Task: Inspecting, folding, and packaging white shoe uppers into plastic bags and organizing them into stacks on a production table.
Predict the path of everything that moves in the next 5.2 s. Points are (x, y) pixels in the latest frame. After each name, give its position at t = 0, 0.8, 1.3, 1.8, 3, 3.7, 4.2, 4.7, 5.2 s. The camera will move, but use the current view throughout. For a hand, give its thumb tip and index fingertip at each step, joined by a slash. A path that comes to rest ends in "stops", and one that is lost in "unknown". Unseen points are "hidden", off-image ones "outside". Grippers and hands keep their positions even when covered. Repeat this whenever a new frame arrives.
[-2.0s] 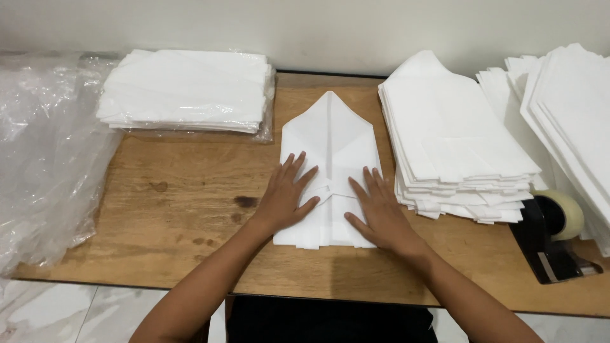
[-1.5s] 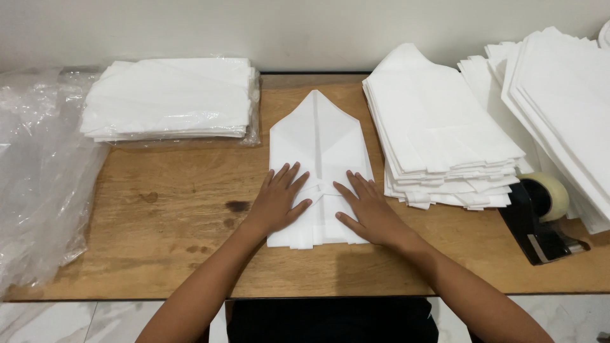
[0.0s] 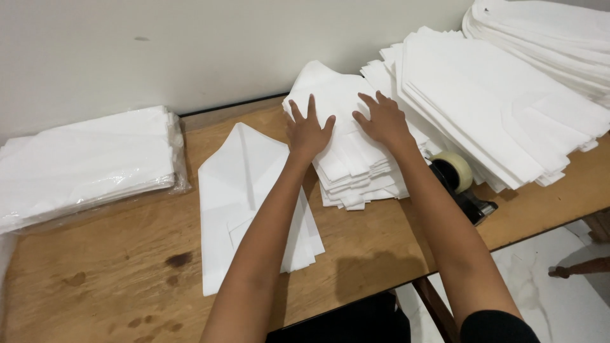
white folded fabric piece: (345, 119) (346, 117) (351, 116) (299, 151) (240, 209) (234, 201) (232, 200) (224, 204) (244, 206)
left hand: (333, 116)/(310, 97) (316, 116)/(290, 98) (320, 109)/(305, 84) (255, 154)/(241, 118) (220, 213)/(192, 187) (214, 204)/(217, 188) (236, 211)/(234, 189) (238, 211)/(235, 191) (273, 184)/(267, 193)
right hand: (355, 112)/(362, 96) (364, 110)/(374, 91) (375, 93)/(391, 74) (344, 130)/(341, 111) (287, 201)/(290, 165) (277, 198)/(277, 181) (274, 194)/(281, 184) (272, 204)/(277, 185) (288, 189)/(279, 182)

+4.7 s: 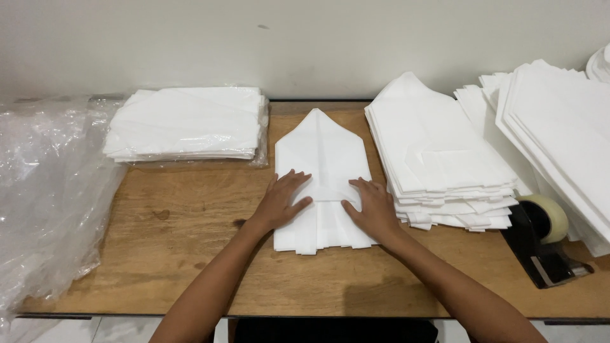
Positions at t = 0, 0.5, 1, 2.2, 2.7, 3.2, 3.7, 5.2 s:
white folded fabric piece: (321, 183) (344, 188) (344, 188) (344, 188) hidden hidden hidden hidden
white folded fabric piece: (431, 137) (431, 137) (434, 136) (418, 96) (337, 155) (325, 189) (324, 185) (328, 181)
left hand: (314, 195)/(310, 178) (349, 181)/(337, 188) (427, 149)/(378, 129) (366, 110)/(360, 84) (299, 159)/(283, 132) (290, 199)/(274, 173) (294, 195)/(279, 174) (392, 175)/(382, 163)
right hand: (344, 199)/(350, 183) (367, 188)/(357, 179) (447, 147)/(476, 140) (465, 116)/(484, 112) (369, 180)/(390, 140) (361, 212)/(368, 177) (356, 207)/(365, 179) (443, 153)/(442, 141)

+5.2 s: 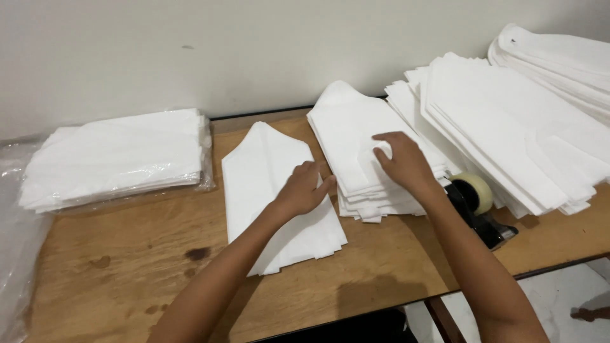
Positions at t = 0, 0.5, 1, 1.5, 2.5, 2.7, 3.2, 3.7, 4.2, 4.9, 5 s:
white folded fabric piece: (364, 138) (365, 140) (354, 156) (289, 131) (270, 203) (269, 202) (268, 196) (271, 189) stops
white folded fabric piece: hidden hidden hidden hidden (367, 141) (367, 141) (367, 141) (367, 141) (367, 141) (366, 156) (368, 154)
left hand: (333, 178)/(325, 167) (350, 157)/(314, 146) (332, 167)/(315, 144) (260, 171)/(231, 135) (276, 261)/(218, 207) (283, 280)/(254, 216) (281, 268)/(268, 233) (288, 248)/(275, 228) (353, 151)/(319, 137) (340, 162)/(332, 130) (339, 162)/(328, 131)
right hand: (376, 149)/(374, 138) (382, 164)/(400, 149) (381, 173)/(392, 146) (336, 167)/(351, 121) (313, 215)/(321, 195) (313, 217)/(321, 196) (309, 222)/(314, 195) (310, 218)/(310, 207) (383, 140)/(401, 133) (385, 152)/(410, 124) (391, 150)/(418, 121)

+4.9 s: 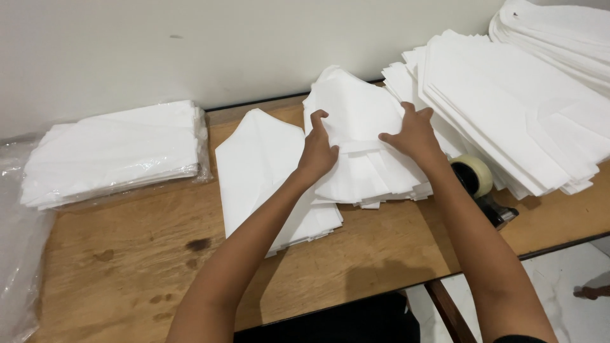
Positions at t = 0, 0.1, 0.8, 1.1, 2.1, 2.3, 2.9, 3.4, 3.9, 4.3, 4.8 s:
white folded fabric piece: (362, 141) (363, 140) (335, 91) (318, 93) (264, 194) (264, 190) (263, 189) (263, 188) (272, 183) stops
left hand: (335, 149)/(326, 116) (335, 148)/(322, 117) (294, 128)/(270, 100) (290, 127)/(245, 88) (239, 212)/(211, 180) (240, 209)/(209, 178) (249, 212)/(256, 188) (262, 225)/(265, 203) (281, 206)/(280, 189) (349, 119)/(327, 99) (340, 119)/(315, 109)
right hand: (382, 136)/(406, 107) (387, 135)/(414, 103) (383, 96)/(389, 76) (356, 99)/(370, 68) (293, 201)/(310, 154) (293, 199)/(304, 162) (293, 195)/(302, 176) (297, 196)/(299, 185) (342, 142)/(345, 134) (370, 116)/(383, 100) (369, 116)/(390, 108)

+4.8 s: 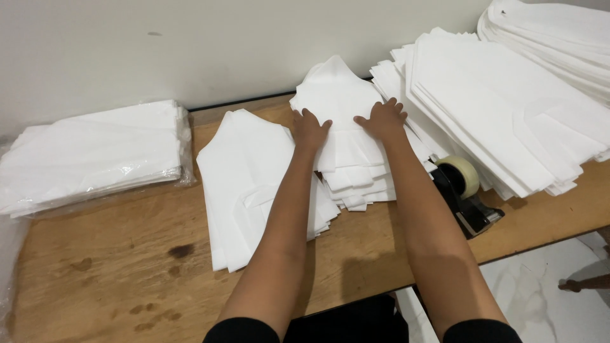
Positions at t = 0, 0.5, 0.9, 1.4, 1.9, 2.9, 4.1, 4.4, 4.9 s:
white folded fabric piece: (345, 116) (346, 119) (335, 100) (272, 165) (262, 193) (254, 191) stops
left hand: (327, 121)/(302, 110) (315, 106)/(303, 101) (287, 80)/(286, 69) (214, 160)/(205, 152) (216, 188)/(202, 180) (216, 198)/(189, 181) (340, 137)/(316, 136) (335, 137)/(310, 136) (328, 142)/(309, 132)
right hand: (357, 117)/(378, 109) (373, 102)/(388, 89) (373, 77)/(380, 72) (308, 131)/(312, 126) (292, 163)/(302, 154) (278, 185)/(294, 155) (357, 117)/(373, 110) (360, 123)/(382, 117) (367, 127)/(383, 107)

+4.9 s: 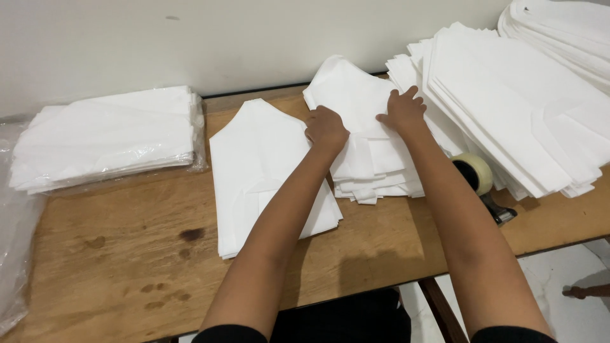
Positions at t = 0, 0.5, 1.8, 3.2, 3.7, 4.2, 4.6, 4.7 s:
white folded fabric piece: (358, 119) (374, 101) (251, 163) (264, 168) stops
white folded fabric piece: hidden hidden (354, 115) (354, 115) (354, 115) (356, 112) (365, 115) (366, 110)
left hand: (341, 131)/(322, 120) (340, 88)/(327, 76) (201, 152)/(201, 140) (241, 184)/(217, 164) (343, 130)/(325, 124) (333, 118)/(318, 119) (335, 100)/(326, 89) (337, 97)/(332, 86)
right hand: (380, 118)/(397, 99) (399, 81)/(418, 64) (267, 139)/(297, 122) (289, 173)/(299, 149) (374, 108)/(385, 97) (373, 118)/(387, 110) (391, 120)/(405, 92) (392, 117)/(410, 89)

